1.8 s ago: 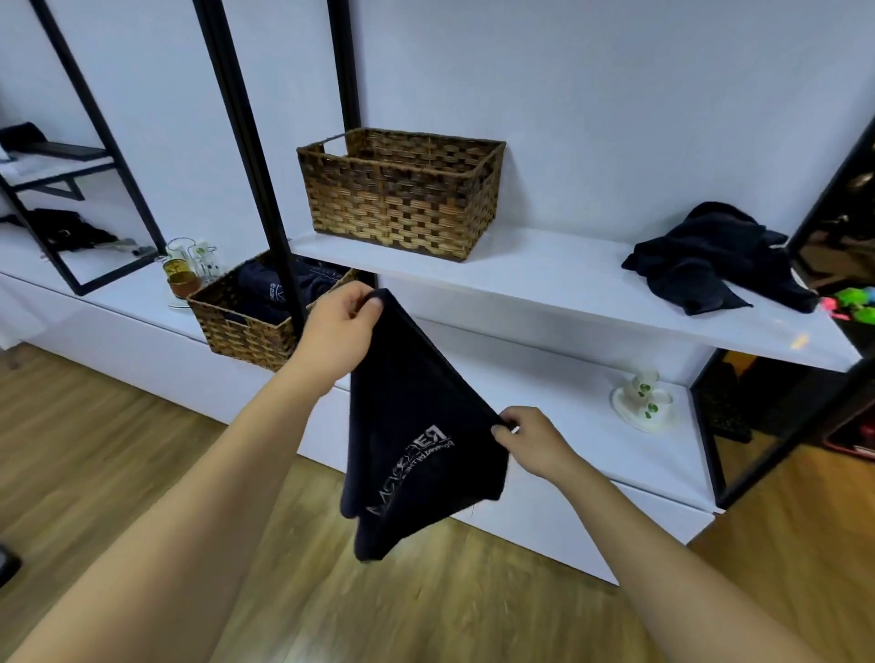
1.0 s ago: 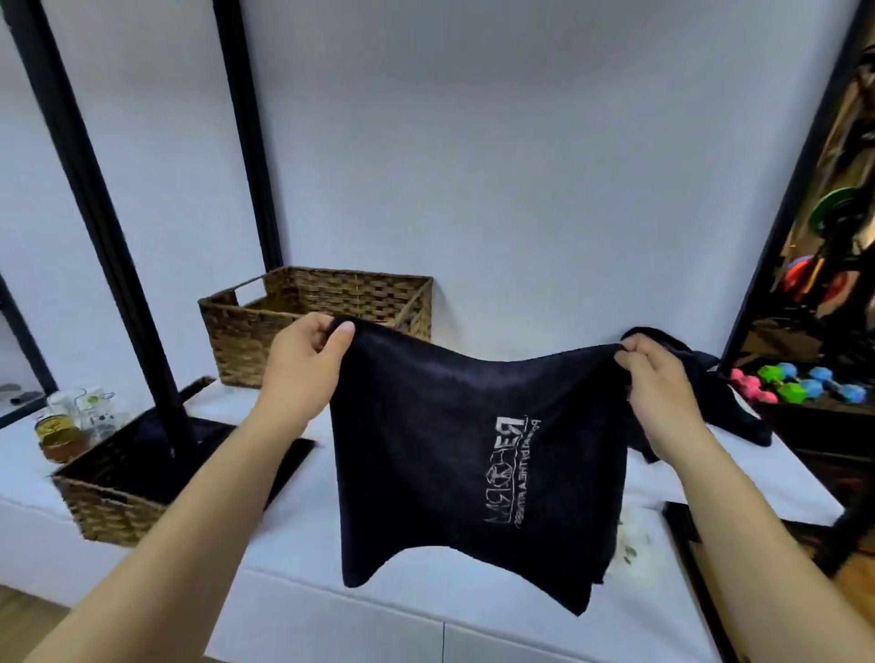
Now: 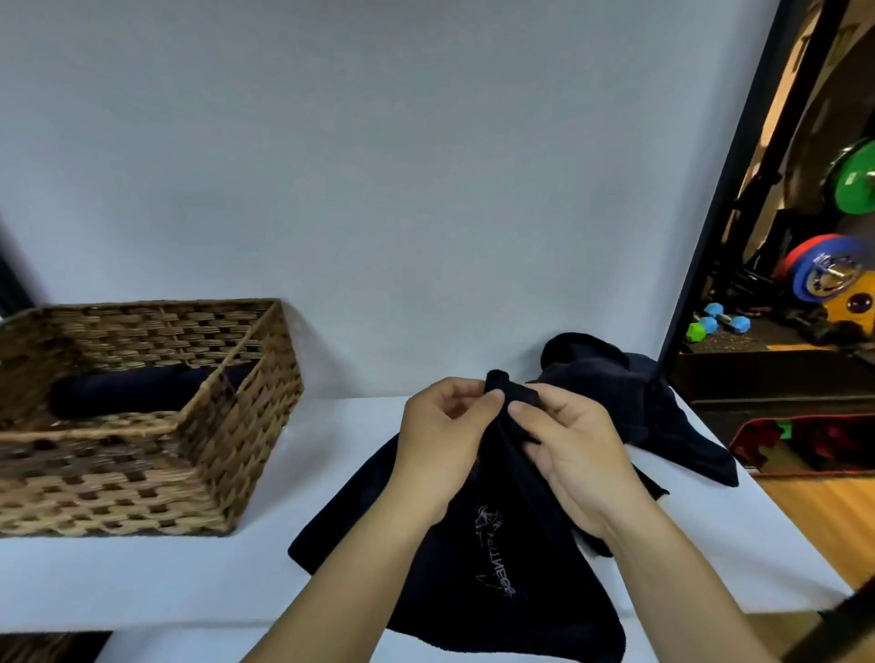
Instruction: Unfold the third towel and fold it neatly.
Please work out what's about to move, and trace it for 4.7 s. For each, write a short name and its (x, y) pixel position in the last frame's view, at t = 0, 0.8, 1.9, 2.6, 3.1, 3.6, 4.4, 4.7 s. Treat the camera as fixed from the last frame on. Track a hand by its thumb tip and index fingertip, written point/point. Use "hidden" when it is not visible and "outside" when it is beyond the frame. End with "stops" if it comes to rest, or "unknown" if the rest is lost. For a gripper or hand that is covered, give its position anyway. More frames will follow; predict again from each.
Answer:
navy towel with white logo: (492, 540) (454, 555) (413, 578) (374, 569) (254, 510) (261, 434) (296, 408) (308, 447)
left hand: (500, 393)/(496, 395) (446, 399)/(461, 395) (411, 416)/(423, 416) (343, 396)/(357, 389) (170, 306)/(184, 287) (35, 277)/(77, 275) (68, 222)/(84, 225) (92, 233)/(95, 234)
right hand: (513, 407)/(496, 400) (468, 398)/(461, 397) (429, 415)/(421, 416) (349, 423)/(381, 425) (346, 515)/(373, 514) (444, 356)/(473, 357) (527, 285)/(565, 309) (576, 299)/(580, 277)

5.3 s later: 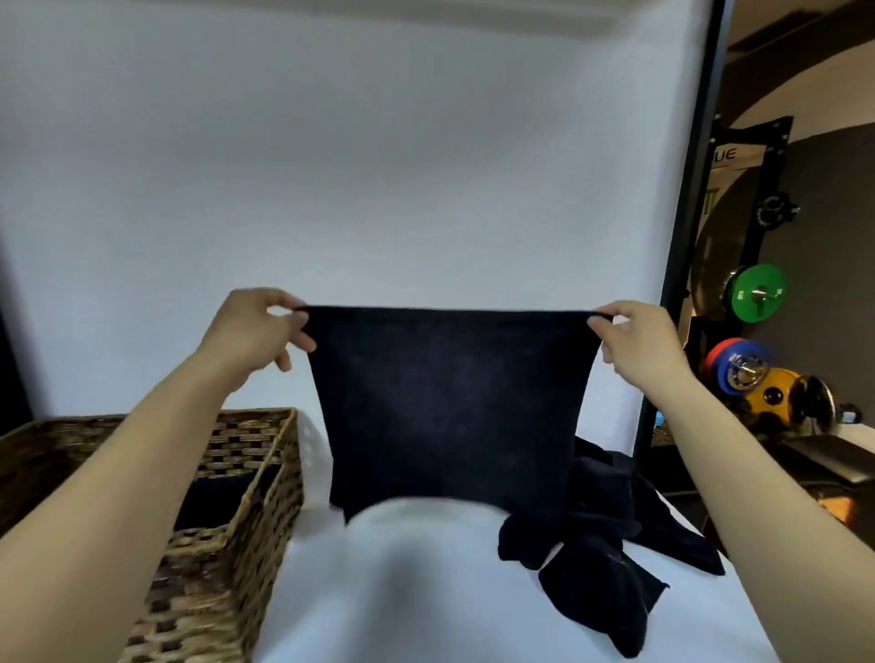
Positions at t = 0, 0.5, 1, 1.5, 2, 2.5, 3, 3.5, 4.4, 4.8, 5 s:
navy towel with white logo: (448, 403) (476, 581) (449, 607) (398, 570) (396, 584) (397, 602) (357, 611) (372, 610) (402, 645) (403, 626) (407, 619)
left hand: (299, 313)/(301, 310) (319, 651)/(338, 644) (341, 662)/(363, 657) (345, 642)/(351, 631) (338, 638)/(349, 624) (331, 635)/(341, 624) (299, 524)/(304, 521) (304, 398)/(302, 404) outside outside outside
right hand: (595, 320)/(591, 323) (621, 612)/(630, 637) (517, 572)/(519, 572) (373, 631)/(360, 617) outside outside (448, 605)/(486, 618) (479, 435)/(476, 433) outside outside outside

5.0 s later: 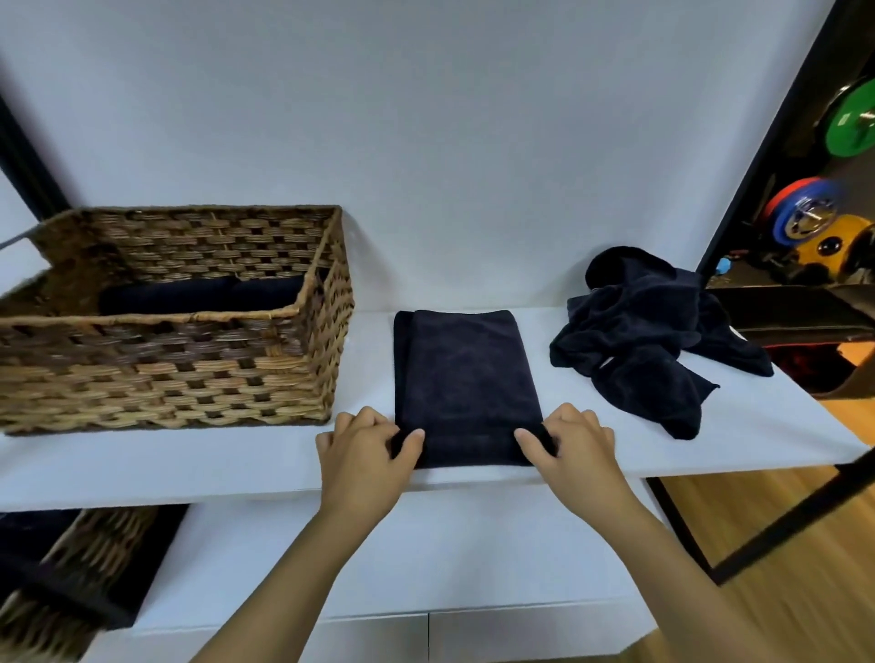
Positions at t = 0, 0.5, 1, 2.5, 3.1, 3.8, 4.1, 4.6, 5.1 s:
navy towel with white logo: (468, 390) (468, 385) (473, 376) (473, 388) (475, 384) (485, 398) (485, 398) (486, 395) (498, 408)
left hand: (418, 425)/(405, 441) (480, 480)/(489, 446) (477, 454)/(486, 441) (472, 401)/(453, 429) (488, 429)/(477, 408) (472, 385)/(455, 418) (471, 373)/(462, 393) (494, 397)/(457, 414) (478, 393)/(460, 411)
right hand: (519, 431)/(547, 455) (519, 425)/(549, 421) (505, 455)/(493, 433) (519, 409)/(535, 440) (509, 415)/(517, 411) (506, 394)/(523, 413) (502, 379)/(523, 405) (509, 383)/(517, 398) (509, 365)/(535, 388)

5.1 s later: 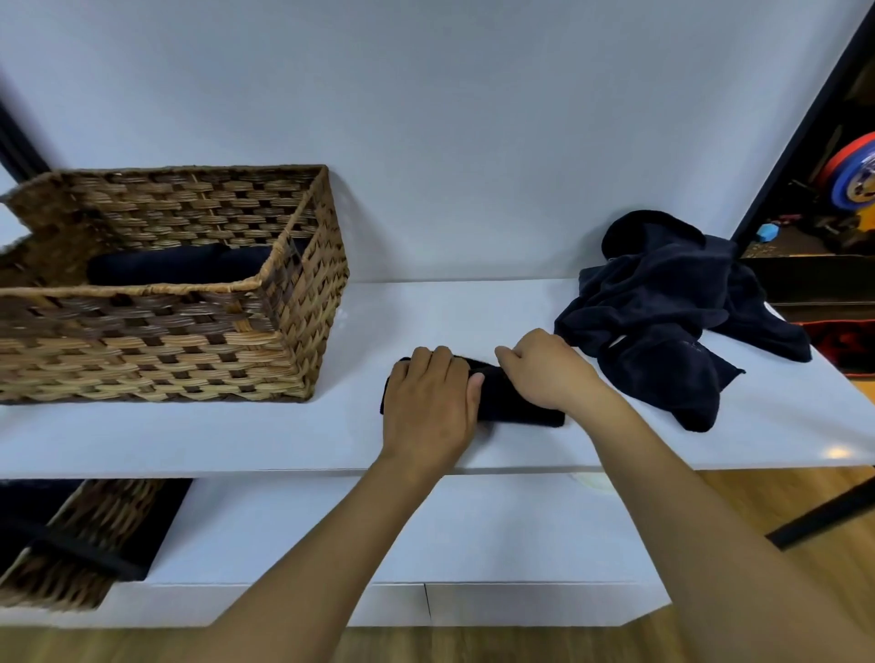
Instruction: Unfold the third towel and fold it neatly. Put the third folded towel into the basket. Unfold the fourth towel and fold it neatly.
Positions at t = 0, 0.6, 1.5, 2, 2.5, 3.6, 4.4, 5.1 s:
navy towel with white logo: (489, 391) (488, 387) (430, 245) (182, 163) (86, 176) (140, 279) (147, 281) (175, 287)
left hand: (467, 374)/(449, 393) (487, 338)/(472, 360) (425, 325)/(440, 238) (163, 215)/(219, 129) (108, 223)/(98, 188) (112, 305)/(133, 264) (110, 303)/(155, 248) (172, 155)/(164, 67)
right hand: (506, 344)/(532, 370) (509, 344)/(529, 389) (424, 258)/(440, 234) (175, 204)/(158, 152) (119, 205)/(148, 180) (168, 305)/(188, 259) (177, 311)/(185, 253) (200, 145)/(203, 51)

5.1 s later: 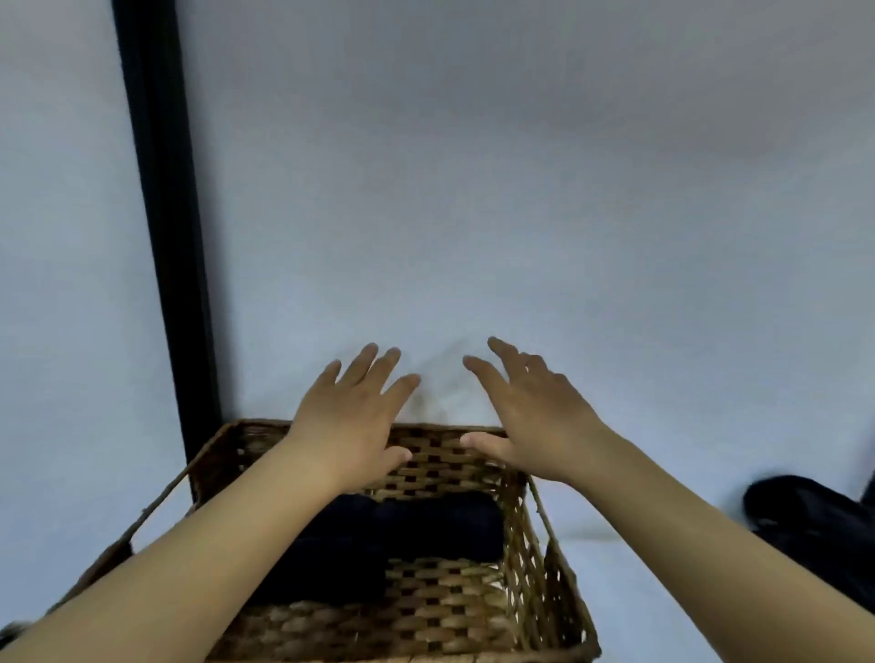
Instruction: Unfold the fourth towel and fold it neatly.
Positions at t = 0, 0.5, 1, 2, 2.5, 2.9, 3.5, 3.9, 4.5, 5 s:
navy towel with white logo: (834, 574) (834, 574) outside outside (786, 631) (802, 623) outside (775, 642) outside outside
left hand: (427, 440)/(431, 360) (763, 490)/(753, 404) outside/(864, 589) (874, 443)/outside (752, 484)/(755, 517) (656, 517)/(662, 556) outside/(667, 662) (691, 633)/(650, 569) outside (613, 642)/(605, 647)
right hand: (465, 435)/(474, 352) (798, 497)/(803, 427) outside outside (809, 634)/(798, 615) outside outside (850, 637)/outside outside outside/(861, 637)

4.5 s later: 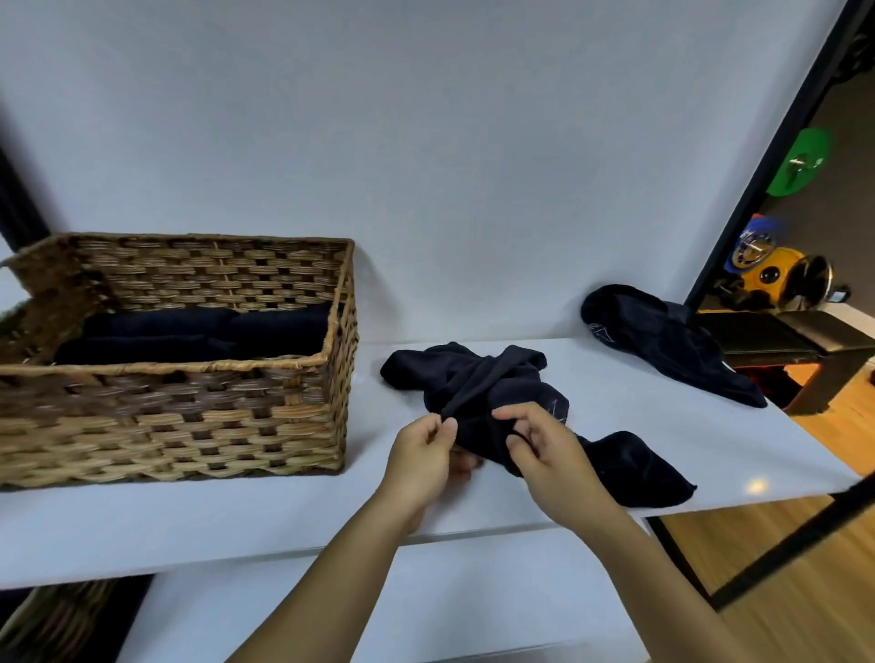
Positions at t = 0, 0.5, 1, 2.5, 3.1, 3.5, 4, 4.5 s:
navy towel with white logo: (506, 403) (515, 446) (542, 369) (541, 428) (546, 523) (496, 590) outside outside
left hand: (448, 420)/(459, 442) (392, 384)/(393, 392) (380, 312)/(388, 320) (434, 410)/(434, 435) (437, 506)/(430, 552) outside outside outside
right hand: (514, 437)/(494, 419) (593, 392)/(605, 381) (617, 320)/(636, 343) (626, 403)/(612, 429) (614, 488)/(613, 521) (556, 651)/outside (502, 655)/outside (565, 658)/outside

